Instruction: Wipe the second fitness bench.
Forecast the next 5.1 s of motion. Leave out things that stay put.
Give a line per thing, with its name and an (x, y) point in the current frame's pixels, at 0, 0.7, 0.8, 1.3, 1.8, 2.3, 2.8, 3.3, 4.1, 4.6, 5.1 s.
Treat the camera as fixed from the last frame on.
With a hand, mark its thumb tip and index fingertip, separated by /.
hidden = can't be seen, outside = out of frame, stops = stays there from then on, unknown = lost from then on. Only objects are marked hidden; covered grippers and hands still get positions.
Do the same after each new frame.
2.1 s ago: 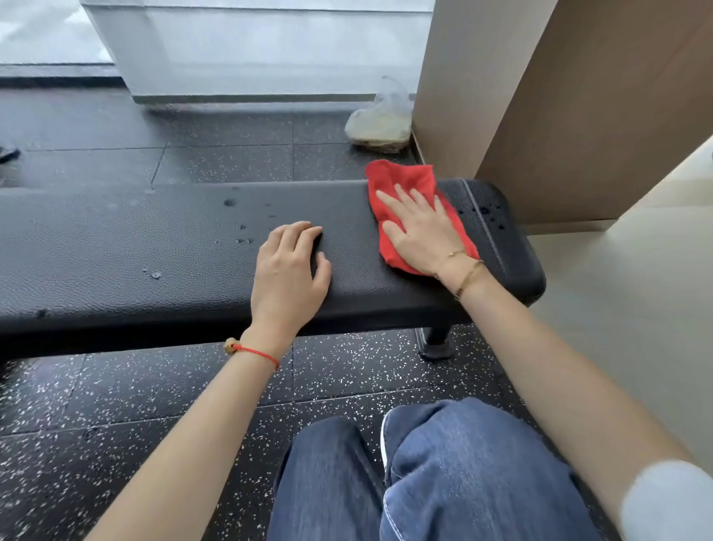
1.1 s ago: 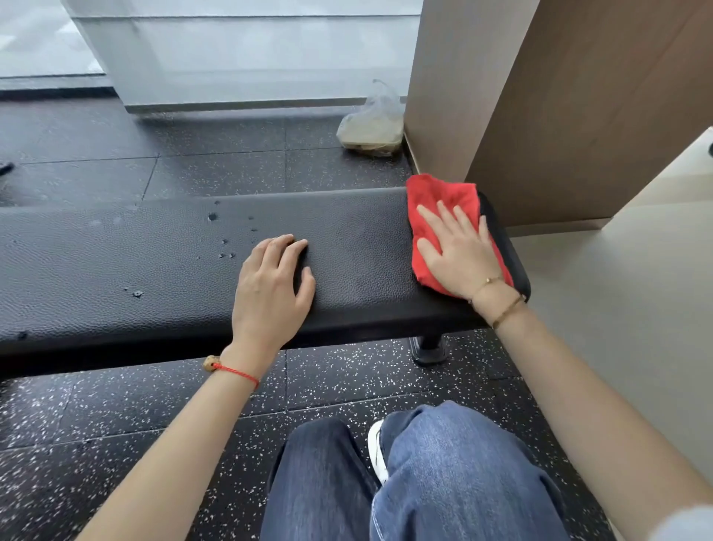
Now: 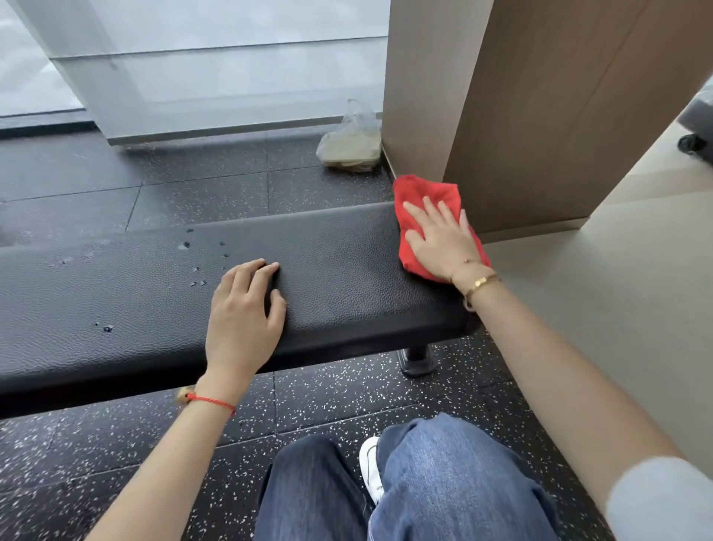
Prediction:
red cleaning cloth: (437, 228) (428, 228) (396, 235) (395, 235) (385, 253) (392, 235) (407, 239) (418, 275) (423, 232) (365, 268) (276, 246)
left hand: (274, 293)/(270, 268) (272, 292)/(268, 267) (273, 291)/(269, 267) (273, 291)/(269, 267) (274, 291)/(268, 268) (272, 290)/(267, 267) (272, 290)/(268, 268) (272, 291)/(268, 267) (272, 292)/(268, 268) (272, 292)/(268, 269) (204, 288)/(202, 260)
right hand: (410, 232)/(406, 204) (400, 227)/(398, 200) (367, 238)/(361, 208) (366, 238)/(359, 208) (362, 256)/(350, 223) (366, 236)/(358, 206) (384, 243)/(375, 212) (396, 283)/(382, 246) (400, 229)/(394, 202) (343, 271)/(329, 237) (253, 258)/(231, 226)

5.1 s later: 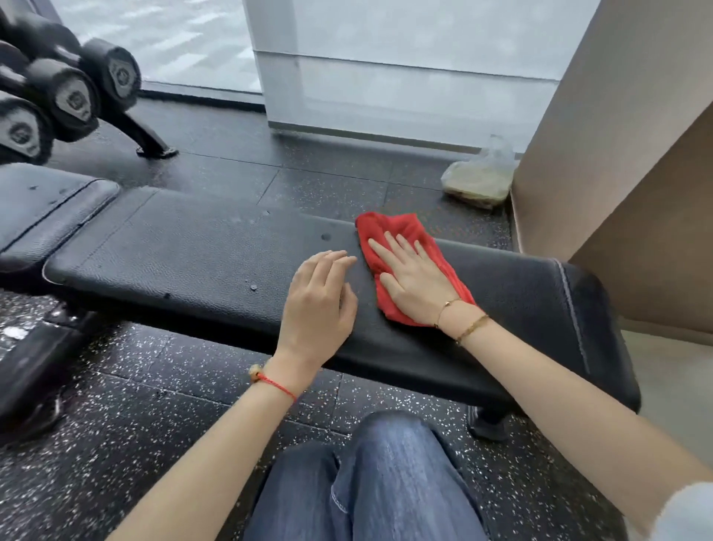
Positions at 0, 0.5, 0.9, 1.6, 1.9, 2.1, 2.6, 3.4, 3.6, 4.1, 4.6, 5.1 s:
red cleaning cloth: (408, 269) (362, 252) (347, 238) (351, 272) (310, 289) (362, 271) (340, 286) (375, 265) (316, 278) (361, 265) (424, 272) (419, 298)
left hand: (342, 288)/(347, 262) (240, 267)/(242, 250) (226, 263)/(238, 252) (227, 273)/(238, 258) (226, 273)/(235, 257) stops
right hand: (384, 273)/(374, 238) (336, 259)/(324, 226) (319, 234)/(316, 204) (320, 266)/(330, 234) (285, 290)/(284, 252) (335, 267)/(343, 236) (312, 289)/(313, 250) (348, 259)/(359, 227) (287, 276)/(295, 238) (329, 262)/(341, 227) (397, 264)/(412, 233) (396, 294)/(400, 256)

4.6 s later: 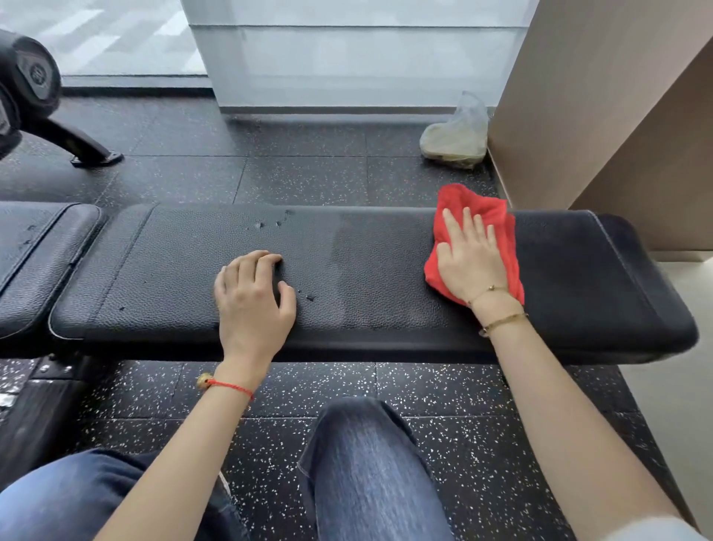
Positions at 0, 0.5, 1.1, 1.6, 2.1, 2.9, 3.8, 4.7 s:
red cleaning cloth: (474, 245) (481, 273) (406, 258) (390, 254) (340, 286) (313, 236) (323, 247) (292, 255)
left hand: (280, 284)/(272, 261) (279, 285)/(272, 262) (280, 285)/(272, 264) (234, 283)/(235, 257) (223, 283)/(227, 257) (220, 286)/(221, 257) stops
right hand: (445, 242)/(451, 208) (455, 273)/(450, 233) (377, 261)/(369, 222) (361, 249)/(357, 215) (317, 284)/(306, 244) (283, 234)/(278, 202) (302, 247)/(284, 212) (265, 258)/(250, 221)

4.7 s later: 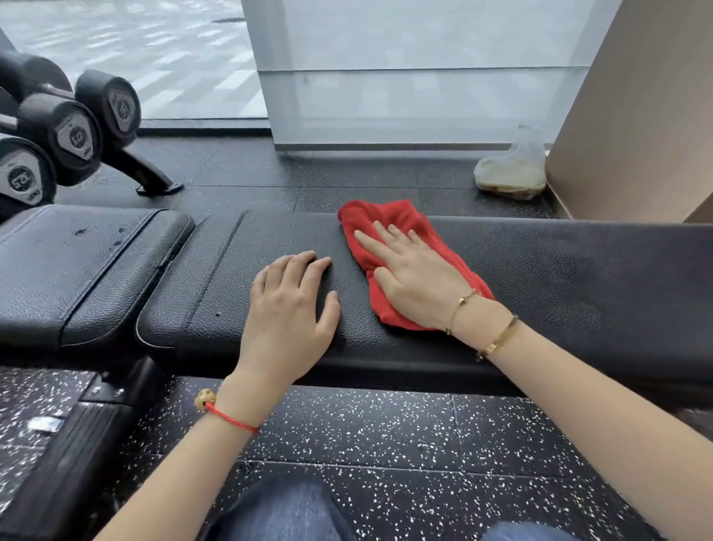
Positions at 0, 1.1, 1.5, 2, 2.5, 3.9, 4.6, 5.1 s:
red cleaning cloth: (407, 263) (537, 271) (587, 287) (545, 307) (530, 308) outside (505, 258) (331, 260)
left hand: (332, 295)/(321, 264) (400, 286)/(398, 258) (415, 298)/(411, 269) (418, 299)/(411, 271) (418, 301)/(410, 272) (489, 305)/(485, 276) (384, 295)/(387, 268) (177, 292)/(181, 264)
right hand: (377, 265)/(359, 225) (501, 263)/(495, 223) (552, 279)/(541, 236) (516, 305)/(495, 256) (498, 306)/(481, 256) (686, 276)/(680, 242) (469, 255)/(453, 218) (294, 261)/(281, 227)

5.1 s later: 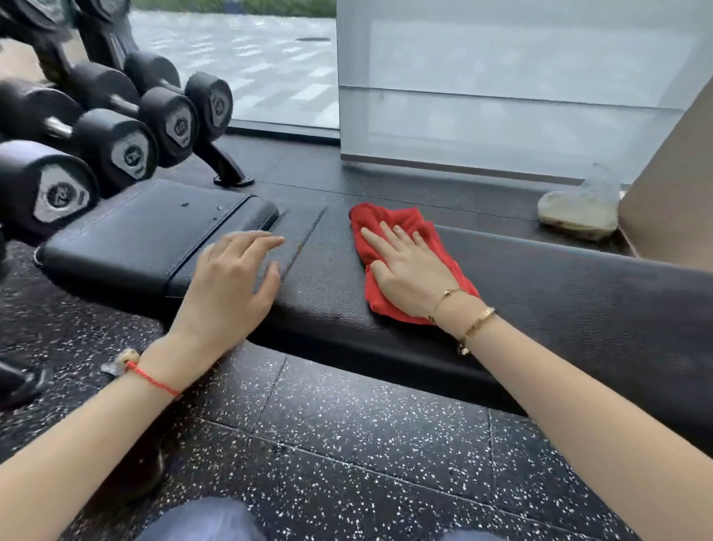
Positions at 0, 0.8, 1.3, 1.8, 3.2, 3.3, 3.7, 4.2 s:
red cleaning cloth: (407, 263) (329, 268) (352, 243) (364, 239) (370, 261) (364, 277) (430, 262) (502, 294)
left hand: (274, 267)/(278, 244) (263, 267)/(275, 247) (262, 267)/(275, 248) (265, 267)/(278, 247) (291, 281)/(296, 255) (291, 281)/(296, 255) (293, 281)/(297, 255) (329, 280)/(331, 259)
right hand: (374, 258)/(364, 225) (297, 264)/(299, 224) (318, 237)/(319, 207) (334, 232)/(332, 204) (336, 255)/(335, 220) (332, 273)/(324, 232) (395, 251)/(398, 218) (465, 281)/(464, 243)

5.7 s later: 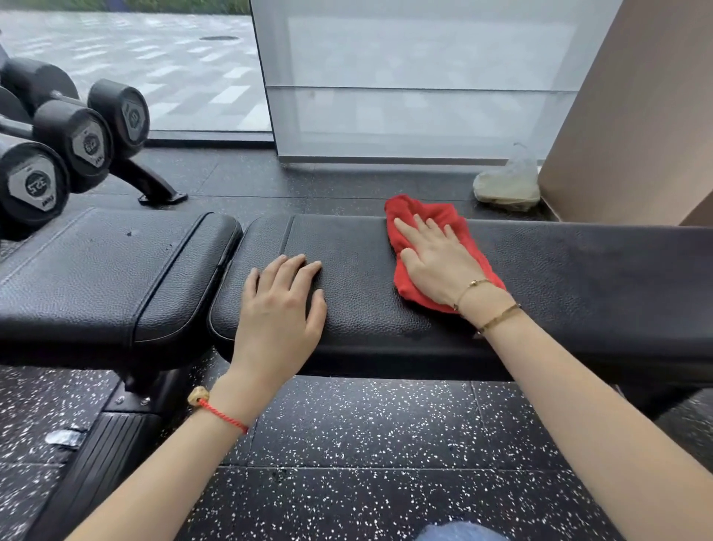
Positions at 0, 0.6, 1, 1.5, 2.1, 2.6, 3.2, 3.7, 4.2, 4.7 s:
red cleaning cloth: (438, 253) (367, 264) (273, 279) (185, 255) (133, 263) (117, 261) (119, 266) (119, 272) (164, 262) (138, 240)
left hand: (318, 293)/(313, 267) (296, 294)/(294, 268) (153, 305)/(150, 277) (48, 282)/(48, 257) (37, 278)/(40, 254) (34, 276)/(39, 252) (34, 277)/(40, 253) (35, 277)/(41, 253) (35, 278)/(42, 254) (38, 285)/(49, 262)
right hand: (405, 248)/(398, 216) (339, 265)/(317, 233) (238, 286)/(210, 255) (144, 259)/(128, 231) (102, 269)/(81, 238) (81, 269)/(59, 235) (86, 277)/(56, 245) (82, 282)/(52, 246) (128, 269)/(109, 232) (95, 246)/(83, 218)

